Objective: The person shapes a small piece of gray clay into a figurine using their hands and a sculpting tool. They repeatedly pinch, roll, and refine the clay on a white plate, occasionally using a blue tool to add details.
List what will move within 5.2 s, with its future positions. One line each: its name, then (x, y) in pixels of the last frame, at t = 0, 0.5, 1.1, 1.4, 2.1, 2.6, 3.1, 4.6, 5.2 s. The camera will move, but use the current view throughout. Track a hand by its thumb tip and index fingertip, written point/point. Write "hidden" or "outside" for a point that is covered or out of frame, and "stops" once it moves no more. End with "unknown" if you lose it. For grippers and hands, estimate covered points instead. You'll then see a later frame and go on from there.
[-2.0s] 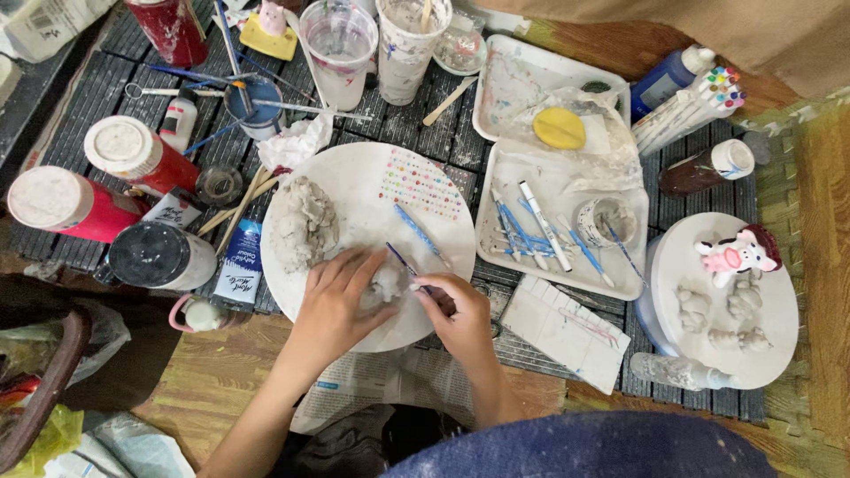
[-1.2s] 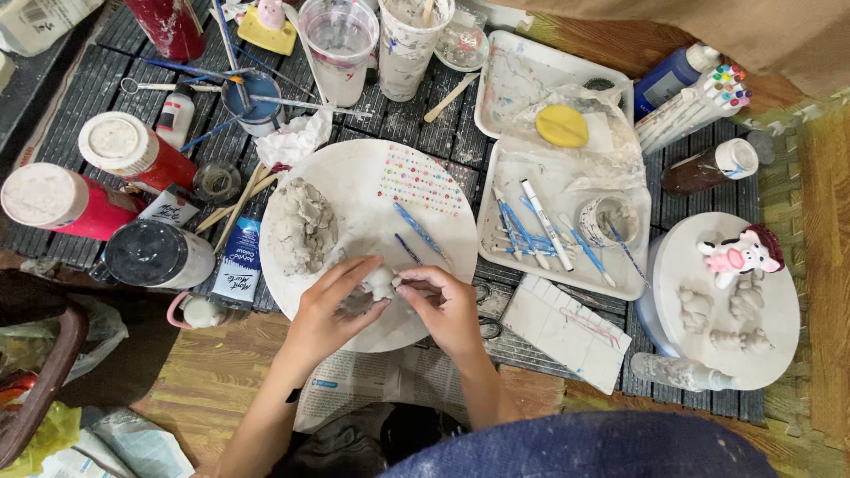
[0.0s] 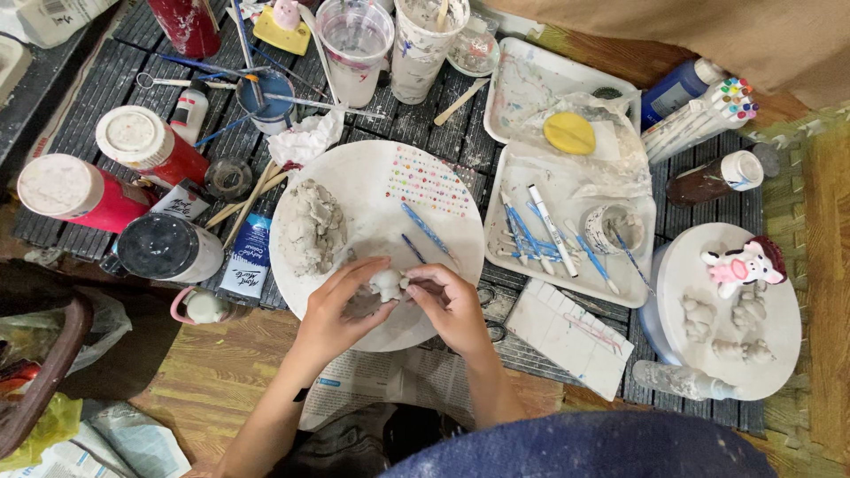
gray clay figurine: (386, 284) (390, 286) (402, 266) stops
small piece of gray clay: hidden (413, 287) (420, 292) (418, 291) (418, 287) (419, 289) (421, 294) (425, 300) (428, 301)
left hand: (392, 304)/(385, 262) (399, 299)/(396, 267) (409, 300)/(406, 281) (409, 299)/(408, 286) (411, 295)/(407, 277) (412, 293)/(407, 275) (417, 295)/(415, 280) (421, 307)/(419, 280) (421, 308)/(412, 291)
right hand: (412, 289)/(408, 273) (421, 293)/(419, 283) (429, 297)/(439, 280) (426, 296)/(437, 284) (428, 292)/(427, 282) (422, 300)/(429, 287) (427, 299)/(433, 294) (429, 304)/(434, 299) (434, 304)/(436, 297)

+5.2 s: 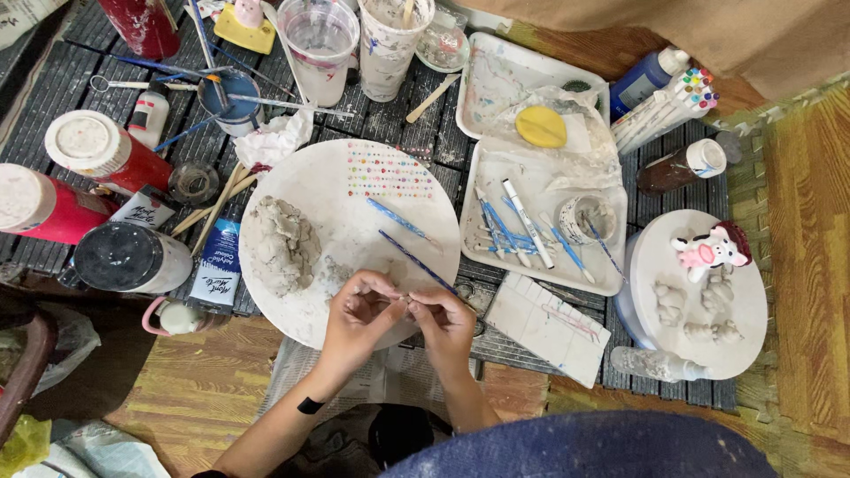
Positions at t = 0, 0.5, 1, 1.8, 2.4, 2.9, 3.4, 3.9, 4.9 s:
left hand: (400, 308)/(390, 292) (405, 307)/(405, 290) (406, 310)/(404, 298) (404, 309)/(384, 290) (400, 311)/(387, 267) (390, 297)/(383, 252) (414, 313)/(415, 286) (408, 312)/(407, 285) (406, 308)/(409, 295)

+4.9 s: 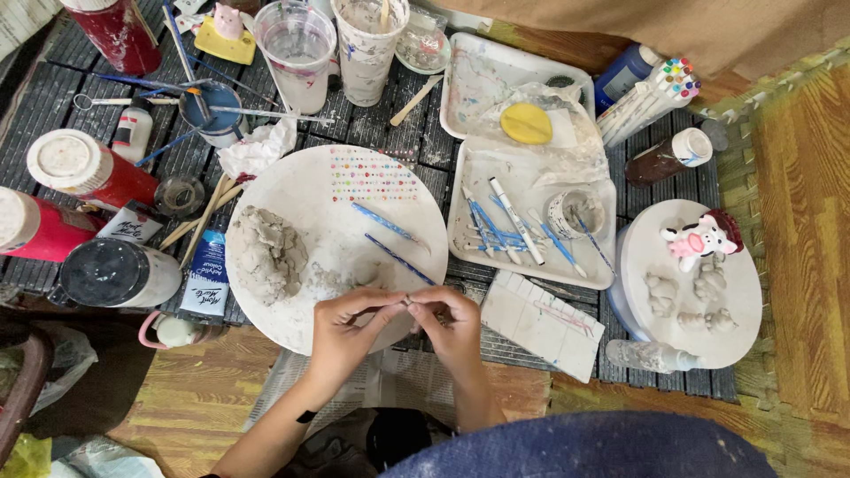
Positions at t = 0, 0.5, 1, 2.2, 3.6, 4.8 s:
small piece of gray clay: (405, 301) (405, 306) (403, 307) (411, 296) (422, 283) (418, 301)
left hand: (396, 310)/(399, 297) (398, 310)/(397, 296) (392, 310)/(390, 282) (405, 306)/(395, 277) (415, 294)/(410, 277) (417, 318)/(412, 300)
right hand: (414, 306)/(416, 299) (410, 311)/(413, 303) (413, 314)/(415, 303) (418, 306)/(422, 297) (431, 289)/(431, 277) (427, 300)/(422, 292)

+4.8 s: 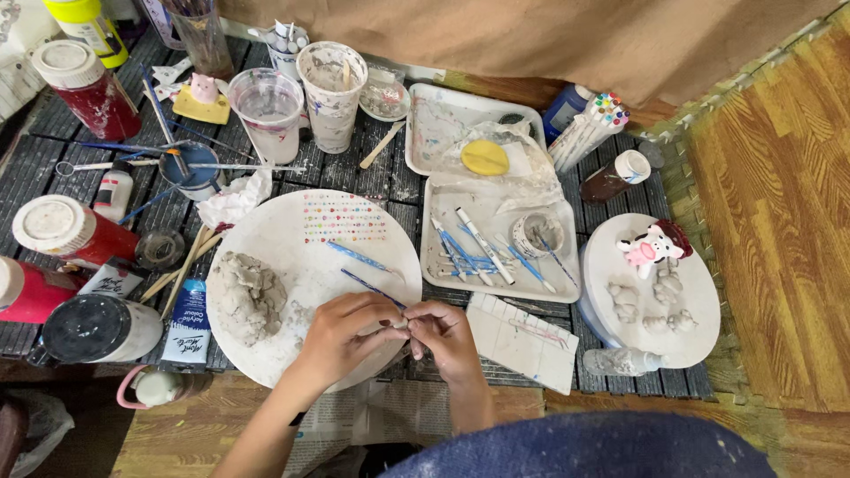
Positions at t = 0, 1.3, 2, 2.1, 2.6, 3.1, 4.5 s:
small piece of gray clay: (402, 323) (401, 329) (394, 326) (393, 325) (390, 329) (385, 327) (257, 335)
left hand: (402, 338)/(396, 320) (395, 338)/(397, 323) (386, 336)/(389, 317) (384, 333)/(386, 313) (382, 340)/(389, 319) (383, 338)/(380, 318) (264, 338)/(251, 314)
right hand: (411, 323)/(406, 316) (406, 333)/(407, 321) (401, 331)/(400, 318) (399, 328)/(398, 318) (397, 330)/(397, 325) (396, 330)/(394, 321) (282, 273)/(291, 268)

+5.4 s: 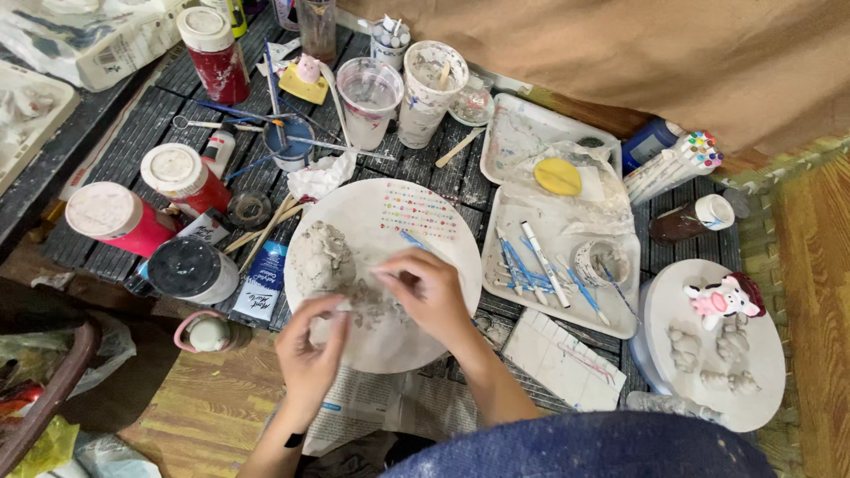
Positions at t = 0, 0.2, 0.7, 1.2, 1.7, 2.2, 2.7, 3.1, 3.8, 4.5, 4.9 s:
small piece of gray clay: (344, 305) (337, 300) (341, 297) (339, 298) (339, 300) (341, 304) (372, 299) (393, 287) (386, 290) (347, 303) (353, 300)
left hand: (348, 309)/(344, 293) (341, 305)/(334, 283) (345, 302)/(338, 282) (343, 303)/(336, 282) (342, 304)/(336, 284) (344, 307)/(338, 288) (374, 302)/(370, 281) (391, 300)/(389, 279) (385, 299)/(389, 280) (353, 306)/(344, 291) (357, 306)/(349, 292)
right hand: (381, 280)/(375, 268) (340, 261)/(333, 250) (335, 263)/(332, 254) (364, 243)/(366, 229) (360, 240)/(355, 232) (387, 245)/(385, 242) (388, 254)/(380, 248) (412, 288)/(407, 282) (400, 295)/(402, 287) (327, 239)/(317, 232) (378, 289)/(375, 275)

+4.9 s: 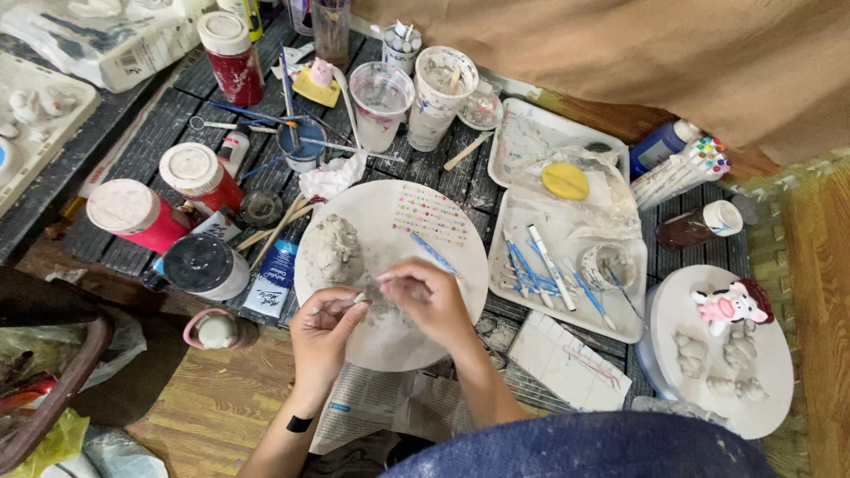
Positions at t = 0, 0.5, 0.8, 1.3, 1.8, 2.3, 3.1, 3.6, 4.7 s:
small piece of gray clay: (360, 297) (371, 298) (381, 306) (381, 303) (391, 315) (393, 311) (401, 309) (363, 297) (397, 303)
left hand: (364, 303)/(356, 290) (373, 303)/(366, 296) (379, 315)/(373, 307) (377, 316)/(372, 304) (385, 322)/(387, 311) (384, 321)/(384, 308) (390, 317)/(389, 306) (362, 309)/(362, 291) (387, 312)/(389, 307)
right hand: (385, 287)/(382, 273) (384, 298)/(379, 290) (392, 304)/(389, 296) (396, 307)/(394, 296) (401, 315)/(400, 303) (406, 310)/(403, 301) (412, 301)/(405, 287) (342, 238)/(325, 228) (408, 309)/(410, 299)

